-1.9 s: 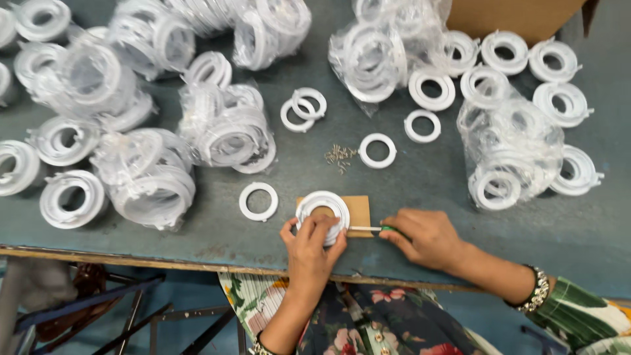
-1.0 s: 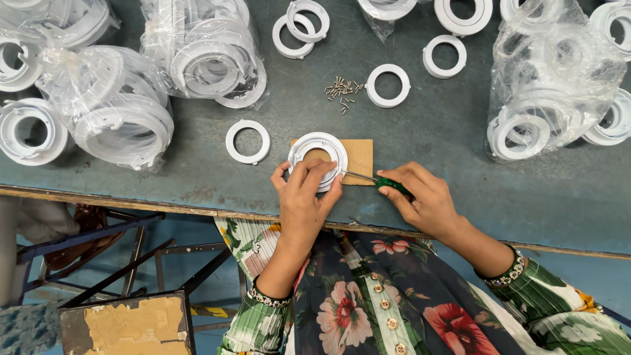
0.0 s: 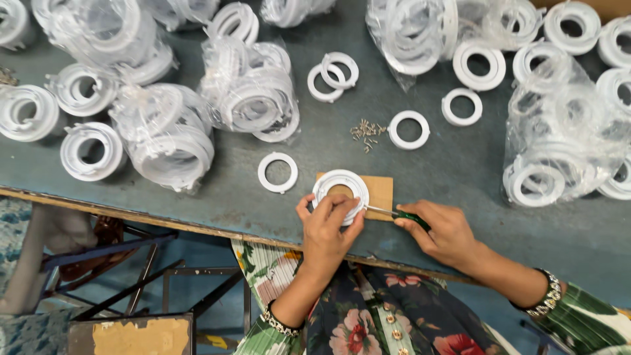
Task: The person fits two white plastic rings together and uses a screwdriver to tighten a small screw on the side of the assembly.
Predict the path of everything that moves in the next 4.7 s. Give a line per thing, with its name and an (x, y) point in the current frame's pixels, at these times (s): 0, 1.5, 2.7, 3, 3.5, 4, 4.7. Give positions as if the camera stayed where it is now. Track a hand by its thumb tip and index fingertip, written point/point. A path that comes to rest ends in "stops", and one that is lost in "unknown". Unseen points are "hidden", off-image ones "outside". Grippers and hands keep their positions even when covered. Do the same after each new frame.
white plastic ring assembly: (340, 197) (336, 189) (355, 189) (352, 186) (362, 211) (355, 192) (357, 201)
green-handled screwdriver: (396, 214) (392, 222) (398, 171) (392, 169) (389, 220) (384, 222) hidden
left hand: (361, 213)/(355, 201) (357, 205)/(351, 196) (340, 197)/(333, 162) (338, 196)/(329, 162) (339, 228)/(342, 189) (345, 200)/(344, 171) (342, 217)/(340, 194)
right hand: (399, 224)/(404, 211) (400, 213)/(397, 222) (379, 181)/(368, 181) (373, 190)/(365, 181) (387, 223)/(375, 205) (391, 224)/(381, 208) (410, 324)/(360, 278)

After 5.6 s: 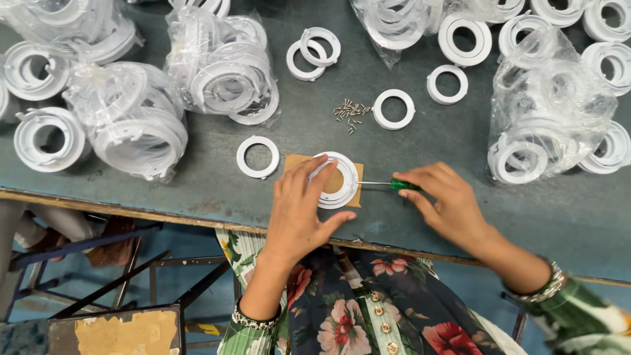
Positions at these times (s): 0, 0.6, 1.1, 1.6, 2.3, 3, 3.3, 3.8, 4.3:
white plastic ring assembly: (330, 180) (331, 181) (331, 182) (329, 181) (325, 178) (325, 177) (322, 177) (326, 173) (356, 181)
green-handled screwdriver: (391, 183) (388, 191) (387, 192) (386, 195) (384, 188) (431, 187) (366, 176) (356, 190) (386, 179)
left hand: (353, 213)/(331, 161) (350, 198)/(348, 165) (350, 200)/(348, 170) (348, 199)/(342, 188) (345, 195)/(339, 188) (338, 201)/(329, 183) (326, 215)/(321, 193) (322, 204)/(325, 188) (347, 199)/(358, 184)
right hand: (402, 195)/(395, 176) (396, 200)/(393, 185) (395, 201)/(392, 184) (387, 202)/(391, 188) (386, 196)/(384, 182) (405, 186)/(413, 178) (353, 177)/(342, 156) (349, 196)/(339, 177) (376, 196)/(373, 177)

